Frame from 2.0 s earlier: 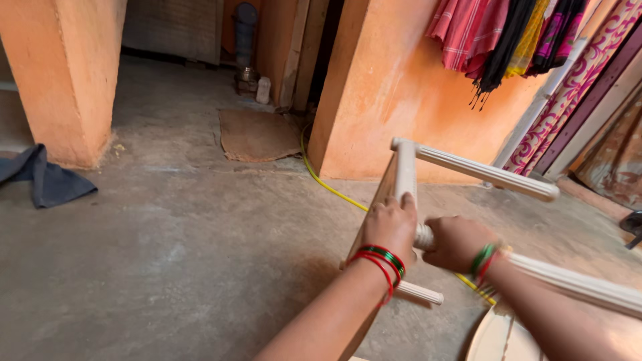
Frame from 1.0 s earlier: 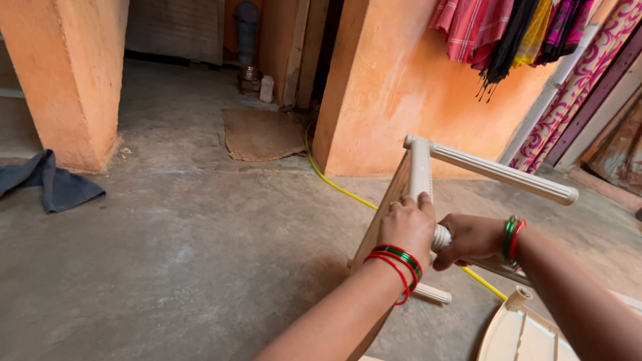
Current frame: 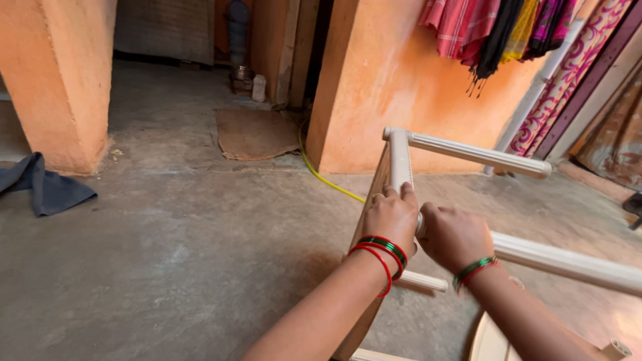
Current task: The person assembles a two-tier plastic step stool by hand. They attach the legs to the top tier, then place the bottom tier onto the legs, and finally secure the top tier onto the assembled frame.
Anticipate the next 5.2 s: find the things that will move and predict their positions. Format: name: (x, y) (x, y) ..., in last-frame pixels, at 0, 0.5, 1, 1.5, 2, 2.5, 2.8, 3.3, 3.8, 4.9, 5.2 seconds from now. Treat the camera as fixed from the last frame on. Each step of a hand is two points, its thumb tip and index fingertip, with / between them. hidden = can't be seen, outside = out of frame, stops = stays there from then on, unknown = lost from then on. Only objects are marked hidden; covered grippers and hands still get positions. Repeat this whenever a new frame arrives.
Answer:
beige plastic top tier with long legs: (384, 201) (390, 198) (387, 196) (387, 198) (384, 203) (382, 197) (385, 199) (384, 202) (377, 223) (366, 210) (365, 224)
beige fluted plastic leg: (542, 257) (543, 267) (532, 264) (535, 261) (578, 278) (545, 263) (537, 257) (538, 267) (523, 249) stops
left hand: (404, 239)/(402, 182) (407, 248)/(406, 188) (408, 247)/(404, 190) (404, 240)/(401, 185) (400, 246)/(398, 187) (396, 239)/(401, 186) (401, 243)/(399, 185) (395, 237)/(401, 190) (398, 255)/(383, 182) (408, 249)/(396, 188) (407, 223)/(400, 189)
right hand: (421, 230)/(429, 222) (426, 238)/(431, 225) (425, 245)/(432, 227) (421, 241)/(424, 224) (415, 257)/(422, 247) (427, 247)/(430, 236) (420, 243)/(420, 226) (417, 253)/(426, 240) (423, 242)/(424, 222) (435, 245)/(435, 222) (432, 237)/(443, 226)

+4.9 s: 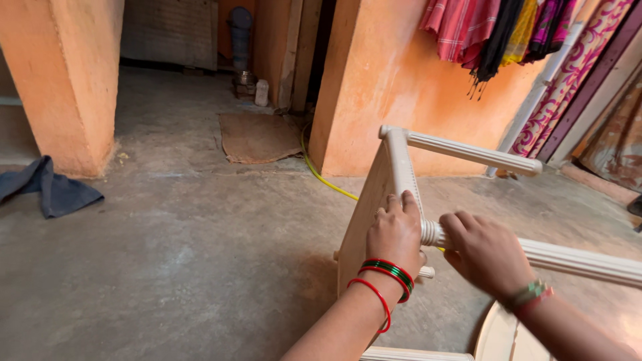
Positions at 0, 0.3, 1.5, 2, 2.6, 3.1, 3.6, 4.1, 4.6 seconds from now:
beige plastic top tier with long legs: (375, 216) (374, 230) (371, 229) (369, 225) (363, 221) (369, 214) (374, 216) (368, 218) (376, 218)
beige fluted plastic leg: (547, 256) (542, 255) (548, 260) (518, 263) (521, 231) (522, 224) (514, 234) (478, 231) (476, 227)
left hand: (418, 255)/(405, 194) (417, 228)/(410, 194) (422, 245)/(421, 214) (417, 254)/(425, 212) (406, 223)/(411, 190) (405, 236)/(407, 190) (409, 223)/(417, 193) (409, 215)/(414, 195) (404, 229)/(411, 187)
right hand: (446, 251)/(445, 227) (443, 243)/(453, 232) (447, 251)/(448, 240) (444, 275)/(438, 263) (429, 231)/(435, 216) (428, 236)/(432, 224) (433, 231)/(446, 220) (431, 240)/(442, 226) (435, 243)/(442, 226)

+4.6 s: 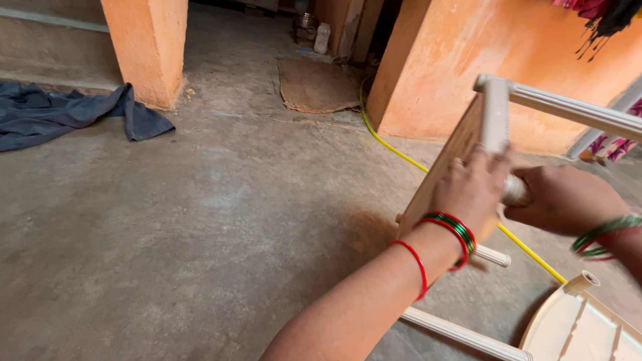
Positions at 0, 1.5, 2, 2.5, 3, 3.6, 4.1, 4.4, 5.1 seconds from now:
beige plastic top tier with long legs: (453, 175) (397, 202) (398, 138) (435, 175) (448, 211) (446, 199) (462, 184) (453, 178) (453, 178)
beige fluted plastic leg: (572, 206) (519, 184) (499, 282) (507, 335) outside (503, 354) (524, 338) (539, 320) (539, 320)
left hand: (486, 193)/(509, 146) (504, 212)/(478, 147) (502, 187)/(534, 163) (545, 254)/(563, 233) (528, 311)/(534, 298) (463, 275)/(488, 256) (501, 272)/(512, 238) (548, 347)/(556, 320) outside/(517, 359)
right hand: (513, 215)/(526, 198) (494, 142)/(495, 152) (561, 146)/(540, 153) (597, 230)/(565, 222) (596, 313)/(569, 299) (566, 298)/(572, 293) (532, 295)/(569, 269) (534, 350)/(563, 324) outside

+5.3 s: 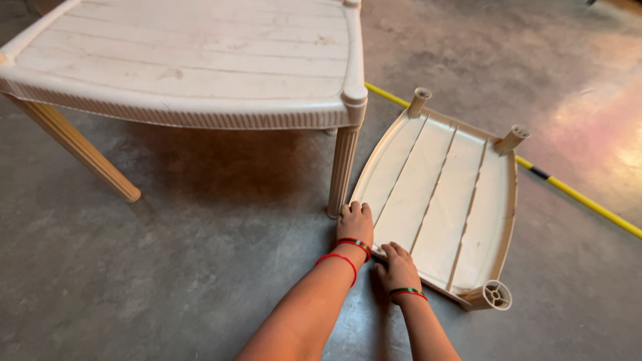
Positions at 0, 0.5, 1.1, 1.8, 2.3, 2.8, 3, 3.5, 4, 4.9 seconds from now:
beige plastic bottom tier with short feet: (441, 201) (456, 195) (450, 204) (489, 163) (486, 192) (487, 202) (486, 208) (474, 211) (475, 209) (478, 251)
left hand: (364, 216)/(363, 209) (414, 231)/(415, 221) (416, 206)/(384, 155) (502, 232)/(504, 196) (471, 230)/(471, 226) (459, 262)/(463, 256) (453, 270)/(457, 264) (414, 257)/(415, 253) (369, 221)/(372, 208) (376, 259)/(378, 255)
right hand: (378, 267)/(384, 247) (403, 251)/(408, 245) (407, 235)/(421, 217) (574, 189)/(563, 199) (522, 247)/(491, 225) (480, 261)/(473, 263) (472, 267)/(460, 262) (429, 262)/(433, 262) (453, 288)/(449, 255) (385, 291)/(391, 251)

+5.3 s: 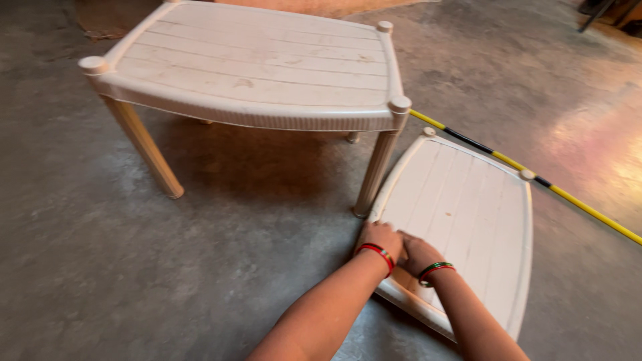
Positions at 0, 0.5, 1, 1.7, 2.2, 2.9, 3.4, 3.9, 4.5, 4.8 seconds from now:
beige plastic top tier with long legs: (259, 58) (259, 58) (296, 71) (317, 75) (301, 80) (318, 75) (322, 83) (319, 91) (315, 95) (368, 35)
beige fluted plastic leg: (375, 172) (375, 172) (395, 174) (404, 152) hidden hidden hidden hidden hidden hidden
beige plastic bottom tier with short feet: (456, 231) (437, 271) stops
left hand: (396, 249)/(392, 239) (374, 202)/(376, 179) (337, 138)/(336, 110) (335, 142)/(331, 116) (321, 198)/(323, 162) (322, 139)/(326, 125) (303, 138)/(313, 122) (292, 150)/(296, 131) (292, 142)/(291, 138) (341, 126)/(334, 117)
right hand: (392, 260)/(393, 234) (373, 204)/(380, 175) (344, 133)/(343, 136) (354, 123)/(346, 131) (356, 116)/(352, 121) (367, 132)/(371, 132) (355, 194)/(350, 155) (313, 173)/(314, 168) (341, 159)/(345, 159) (407, 148)/(412, 147)

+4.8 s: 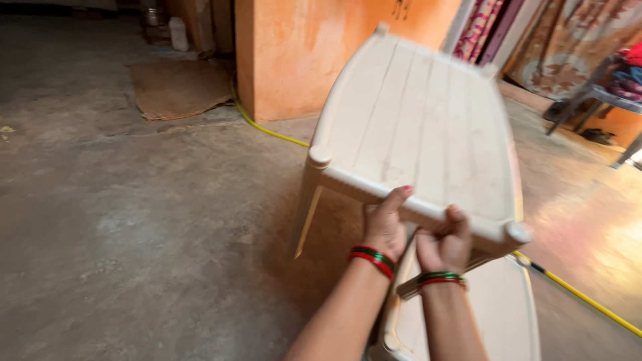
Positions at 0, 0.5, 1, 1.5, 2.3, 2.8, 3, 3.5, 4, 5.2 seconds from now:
beige plastic top tier with long legs: (421, 130) (599, 188) (598, 207) (598, 214) (599, 210) (600, 210) (588, 220) (588, 220) (588, 220) hidden
left hand: (408, 189)/(399, 183) (583, 246)/(566, 237) (610, 267)/(592, 260) (603, 270)/(589, 263) (608, 317)/(585, 310) (631, 329)/(637, 291) (631, 348)/outside outside/(571, 359) outside/(514, 360) (452, 307)/(456, 301)
right hand: (453, 208)/(456, 208) outside outside outside outside outside/(638, 292) (640, 323)/(627, 316) outside outside (469, 318)/(483, 312)

